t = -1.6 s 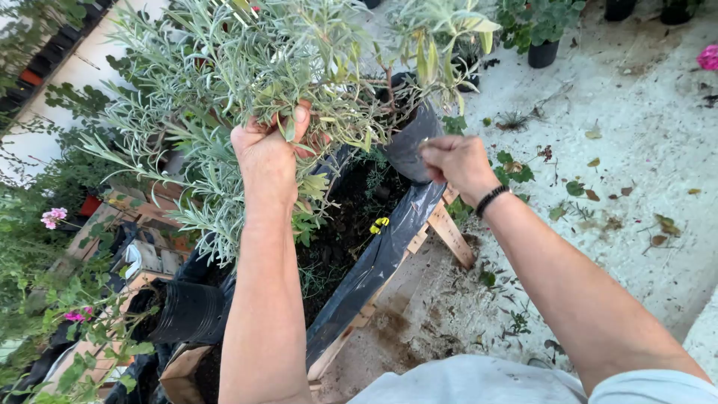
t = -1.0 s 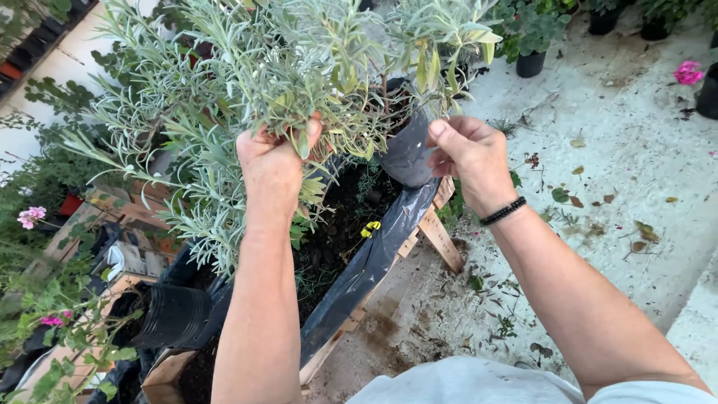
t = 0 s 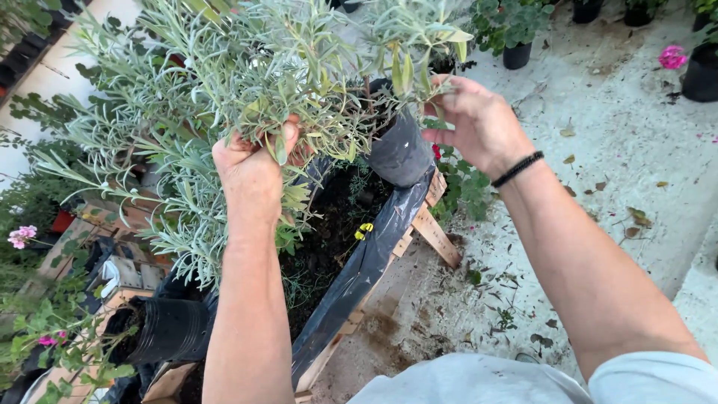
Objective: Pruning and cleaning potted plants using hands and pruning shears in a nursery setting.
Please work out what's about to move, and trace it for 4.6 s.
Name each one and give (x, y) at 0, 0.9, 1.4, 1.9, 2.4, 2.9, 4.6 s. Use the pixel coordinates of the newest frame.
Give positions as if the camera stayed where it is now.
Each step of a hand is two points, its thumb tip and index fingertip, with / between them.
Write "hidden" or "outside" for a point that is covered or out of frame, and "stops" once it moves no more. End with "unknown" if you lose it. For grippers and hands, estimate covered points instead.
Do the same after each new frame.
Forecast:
lavender plant in black pot: (305, 95) (312, 96) (314, 96) (308, 99) (295, 108) (290, 117) (269, 132)
left hand: (301, 131)/(295, 114) (291, 129)/(290, 118) (292, 131)/(288, 118) (288, 134)/(284, 119) (298, 134)/(285, 125) (298, 134)/(298, 130) (250, 178)/(252, 168)
right hand: (445, 104)/(433, 86) (429, 104)/(416, 96) (439, 118)/(431, 110) (457, 81)/(452, 72) (447, 161)/(436, 147) (356, 127)/(350, 122) (358, 151)/(354, 162)

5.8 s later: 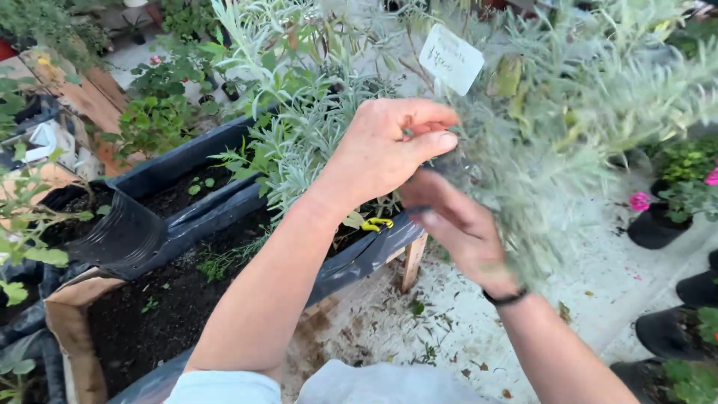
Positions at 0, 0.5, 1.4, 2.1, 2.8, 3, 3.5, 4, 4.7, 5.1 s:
lavender plant in black pot: (454, 112) (439, 118) (439, 82) (391, 88) (380, 92) (383, 91) (391, 88) (393, 84) stops
left hand: (450, 141)/(457, 119) (402, 307)/(433, 276) (347, 81)/(335, 92) (375, 54)/(337, 70) (356, 34)/(312, 52) (368, 40)/(330, 55) (376, 27)/(341, 45) (376, 20)/(333, 38) (369, 18)/(333, 40) (371, 17)/(329, 33)
right hand: (427, 215)/(426, 170) (418, 174)/(417, 124) (410, 162)/(419, 152) (376, 137)/(374, 132) (355, 164)/(374, 145) (341, 122)/(371, 91) (330, 155)/(368, 139) (337, 161)/(368, 146) (359, 162)/(369, 164) (378, 116)/(381, 117)

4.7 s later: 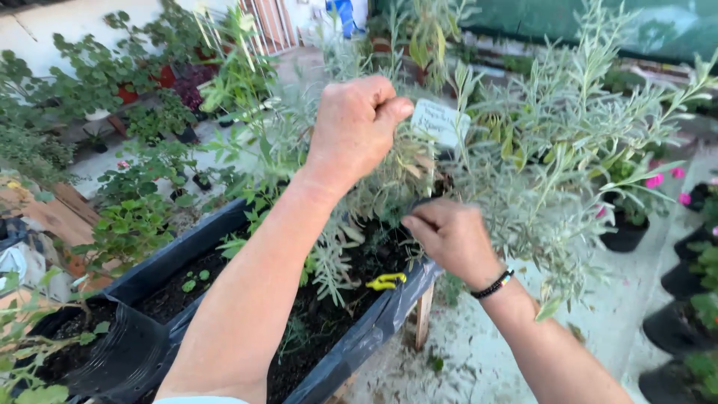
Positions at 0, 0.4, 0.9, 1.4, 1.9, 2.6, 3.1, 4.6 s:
lavender plant in black pot: (443, 148) (433, 148) (428, 146) (430, 147) (429, 145) (423, 147) (426, 148) (430, 143)
left hand: (410, 106)/(387, 126) (410, 105)/(381, 122) (391, 109)/(376, 127) (385, 118)/(371, 128) (376, 114)/(364, 123) (375, 103)/(359, 116) (381, 94)/(364, 109) (372, 92)/(363, 104)
right hand: (406, 219)/(413, 219) (414, 178)/(416, 178) (408, 236)/(398, 225) (403, 153)/(405, 150) (415, 158)/(407, 146) (400, 218)/(401, 209) (394, 173)/(394, 182) (412, 163)/(410, 172)

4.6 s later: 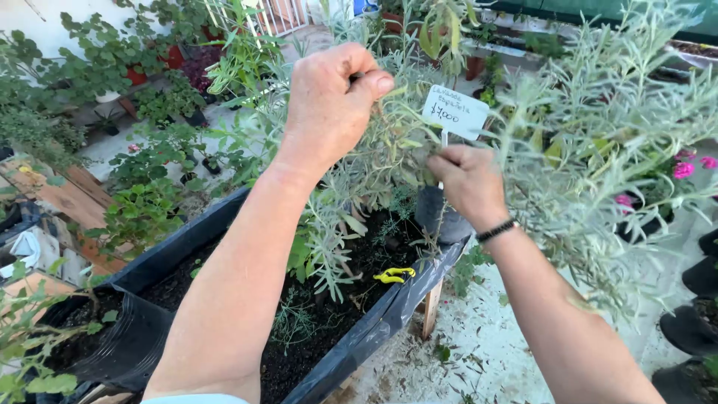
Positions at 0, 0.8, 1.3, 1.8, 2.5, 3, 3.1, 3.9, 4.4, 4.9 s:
left hand: (388, 80)/(377, 93) (376, 85)/(361, 101) (394, 80)/(378, 93) (389, 74)/(370, 90) (437, 43)/(424, 61) (445, 40)/(407, 48) (450, 41)/(414, 50) (450, 42)/(410, 60) (472, 45)/(433, 64) (485, 46)/(438, 59)
right hand: (429, 157)/(427, 167) (450, 130)/(446, 133) (405, 158)/(424, 171) (461, 184)/(442, 171) (413, 183)/(419, 169) (392, 210)/(401, 219) (390, 222)/(407, 223) (455, 158)/(438, 149) (430, 162)/(434, 166) (432, 193)/(429, 184)

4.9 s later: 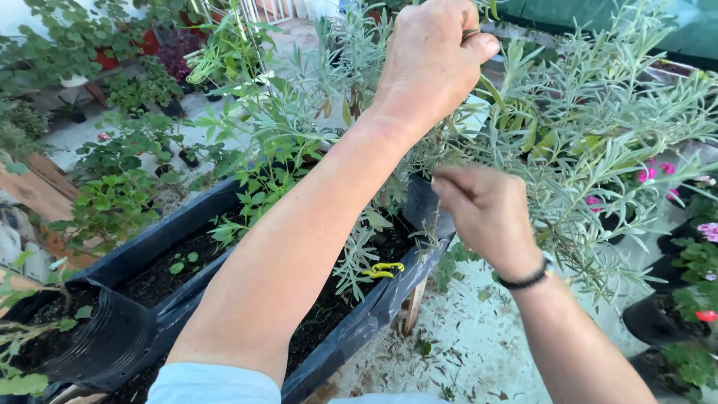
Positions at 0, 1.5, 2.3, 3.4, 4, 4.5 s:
left hand: (493, 44)/(450, 54) (380, 172)/(392, 142) (424, 165)/(446, 170) (401, 182)/(418, 162) (479, 153)/(458, 149) (458, 161)/(460, 166)
right hand: (437, 187)/(433, 178) (521, 86)/(541, 105) (507, 95)/(511, 110) (482, 95)/(485, 102) (530, 91)/(552, 102) (539, 90)/(563, 93)

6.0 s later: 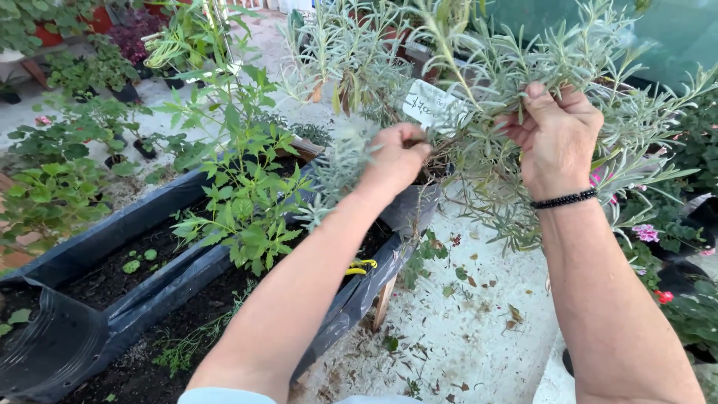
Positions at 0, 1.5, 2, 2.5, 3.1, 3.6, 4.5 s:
lavender plant in black pot: (447, 121) (445, 122) (447, 123) (447, 118) (440, 123) (453, 132) (375, 137)
left hand: (430, 148)/(430, 138) (445, 126)/(445, 127) (454, 128)/(450, 131) (444, 129)/(441, 126) (447, 174)/(455, 147) (378, 227)/(378, 192) (266, 194)/(267, 166)
right hand: (529, 94)/(553, 97) (519, 120)/(519, 133) (507, 125)/(504, 129) (500, 126)/(495, 129) (508, 113)/(511, 124) (514, 126)/(517, 146) (468, 215)/(440, 209)

